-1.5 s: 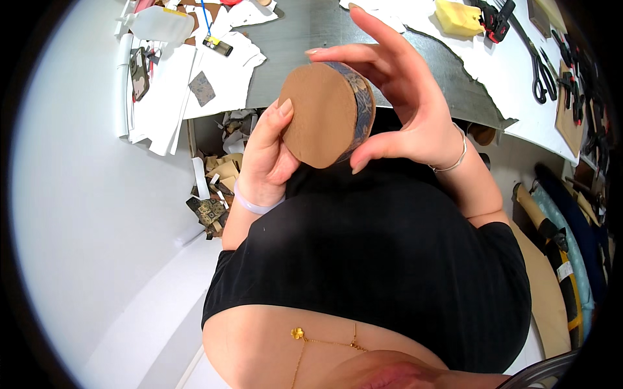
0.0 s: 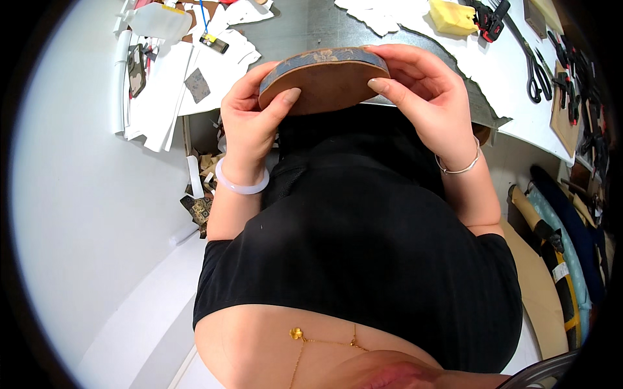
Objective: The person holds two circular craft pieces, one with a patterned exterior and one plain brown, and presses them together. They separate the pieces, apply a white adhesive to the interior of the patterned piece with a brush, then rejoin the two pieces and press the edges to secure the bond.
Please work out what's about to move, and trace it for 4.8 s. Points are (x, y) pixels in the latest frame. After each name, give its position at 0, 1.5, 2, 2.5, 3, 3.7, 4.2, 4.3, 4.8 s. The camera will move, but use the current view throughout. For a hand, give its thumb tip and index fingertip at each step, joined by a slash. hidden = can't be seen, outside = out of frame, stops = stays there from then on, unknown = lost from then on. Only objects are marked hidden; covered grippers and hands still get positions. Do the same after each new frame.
oval piece with blue patterned rim: (324, 78) (324, 121) (326, 110) (327, 78) (327, 55) (305, 89) (306, 76) stops
plain brown oval piece: hidden hidden hidden (329, 83) (331, 79) (321, 76) (306, 72) (308, 72) (299, 71)
left hand: (294, 95)/(281, 63) (299, 133)/(293, 110) (310, 129)/(306, 95) (293, 82)/(303, 67) (299, 90)/(302, 69) (329, 135)/(299, 49) (332, 103)/(296, 47) (337, 108)/(301, 50) (333, 108)/(295, 48)
right hand: (379, 82)/(370, 48) (378, 118)/(367, 86) (375, 105)/(365, 77) (376, 65)/(372, 52) (380, 66)/(378, 48) (370, 64)/(354, 62) (352, 71)/(345, 48) (337, 87)/(327, 62) (328, 86)/(318, 70)

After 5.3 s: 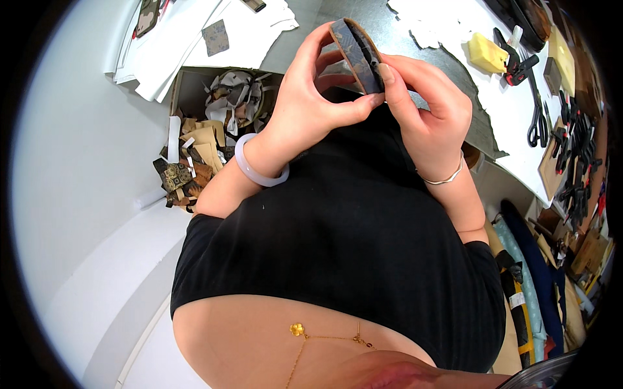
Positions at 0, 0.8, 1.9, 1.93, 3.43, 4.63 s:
oval piece with blue patterned rim: (352, 58) (346, 54) (292, 63) (290, 63) (319, 41) (223, 26)
plain brown oval piece: (368, 51) (373, 43) (413, 31) (413, 32) (402, 32) (402, 32)
left hand: (377, 103)/(343, 26) (375, 98)/(333, 14) (272, 97)/(287, 12) (266, 97)/(286, 12) (284, 30)/(320, 30) (181, 36)/(234, 5)
right hand: (385, 74)/(383, 59) (399, 64)/(401, 50) (453, 21)/(443, 20) (451, 20)/(441, 19) (374, 66)/(382, 48) outside

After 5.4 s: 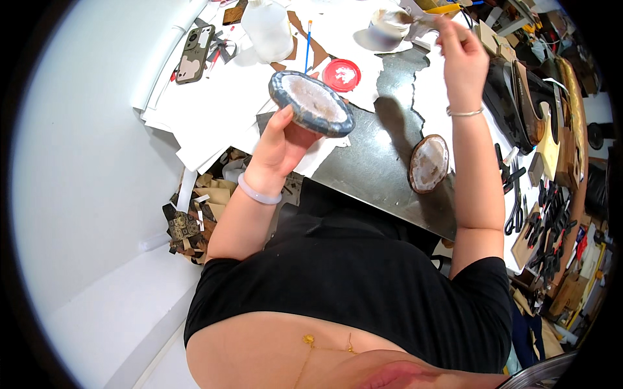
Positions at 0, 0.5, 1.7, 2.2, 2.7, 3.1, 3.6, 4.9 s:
oval piece with blue patterned rim: (311, 103) (307, 143) (336, 193) (344, 212) (345, 205) (344, 206) (339, 216) (321, 199)
wooden-handled glue brush: (417, 20) (403, 10) (398, 107) (430, 139) (453, 123) (454, 145) (442, 152) (467, 157)
left hand: (286, 104)/(316, 82) (260, 159)/(323, 93) (284, 201)/(369, 138) (295, 226)/(380, 160) (301, 243)/(378, 148) (303, 251)/(345, 113) (307, 277)/(326, 117) (291, 263)/(298, 101)
right hand: (442, 24)/(432, 24) outside/(412, 1) (439, 61)/(426, 71) (496, 102)/(469, 89) (513, 115)/(493, 103) (533, 142)/(510, 121) (504, 135)/(486, 120) (523, 196)/(508, 170)

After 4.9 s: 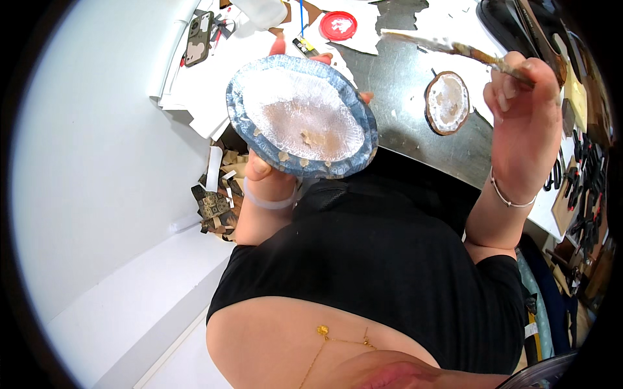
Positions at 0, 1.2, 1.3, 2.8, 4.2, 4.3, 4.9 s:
oval piece with blue patterned rim: (302, 117) (310, 136) (311, 139) (288, 113) (278, 105) (278, 103) (295, 102)
wooden-handled glue brush: (462, 51) (454, 74) (456, 78) (445, 135) outside outside (337, 125)
left hand: (262, 178)/(275, 38) (276, 219)/(265, 59) (266, 219)/(264, 60) (274, 206)/(239, 60) (267, 152)/(251, 72) (267, 149)/(253, 71) (332, 151)/(257, 63)
right hand: (546, 89)/(516, 58) (497, 81)/(476, 61) (517, 77)/(499, 54) (486, 184)/(478, 144) outside outside (470, 189)/(438, 114)

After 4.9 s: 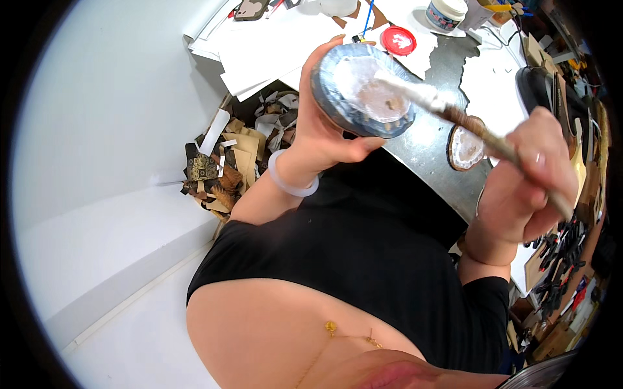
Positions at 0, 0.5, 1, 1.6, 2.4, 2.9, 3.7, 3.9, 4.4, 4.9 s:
oval piece with blue patterned rim: (363, 90) (378, 99) (375, 100) (375, 100) (381, 100) (376, 97) (324, 82) (309, 86) (419, 117) (442, 120)
wooden-handled glue brush: (469, 124) (439, 183) (446, 171) (456, 189) (498, 184) (494, 206) (413, 54) (410, 62) stops
left hand: (382, 147)/(337, 41) (398, 165)/(350, 47) (391, 165)/(340, 42) (387, 176)/(337, 39) (388, 166)/(336, 36) (377, 159)/(338, 37) (277, 103)/(304, 39) (261, 99)/(296, 46) (407, 96)/(421, 91) (439, 101)/(446, 100)
right hand: (526, 199)/(511, 146) (484, 248)/(483, 188) (495, 229)/(487, 177) (498, 243)/(492, 194) (521, 250)/(515, 209) (513, 253)/(509, 216) (431, 68)/(414, 50) (488, 82)/(491, 54) (485, 177)/(491, 168) (484, 155)/(475, 149)

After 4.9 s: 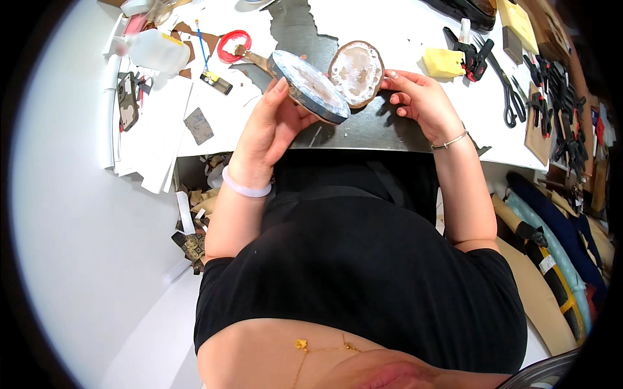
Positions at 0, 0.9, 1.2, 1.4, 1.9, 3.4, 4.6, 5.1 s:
oval piece with blue patterned rim: (309, 87) (284, 149) (288, 151) (280, 151) (283, 153) (295, 179) (295, 179) (299, 158)
plain brown oval piece: (355, 74) (358, 111) (362, 127) (365, 130) (378, 135) (401, 153) (393, 146) (338, 169)
left hand: (281, 78)/(305, 62) (229, 175)/(291, 78) (226, 179)/(296, 85) (226, 145)/(289, 87) (239, 120)/(292, 85) (240, 195)/(293, 104) (259, 235)/(288, 98) (330, 218)/(314, 105)
right hand: (392, 76)/(382, 75) (408, 100)/(380, 97) (409, 109)/(367, 106) (408, 111)/(353, 107) (418, 111)/(352, 112) (469, 154)/(412, 93) (457, 157)/(407, 97) (354, 208)/(376, 102)

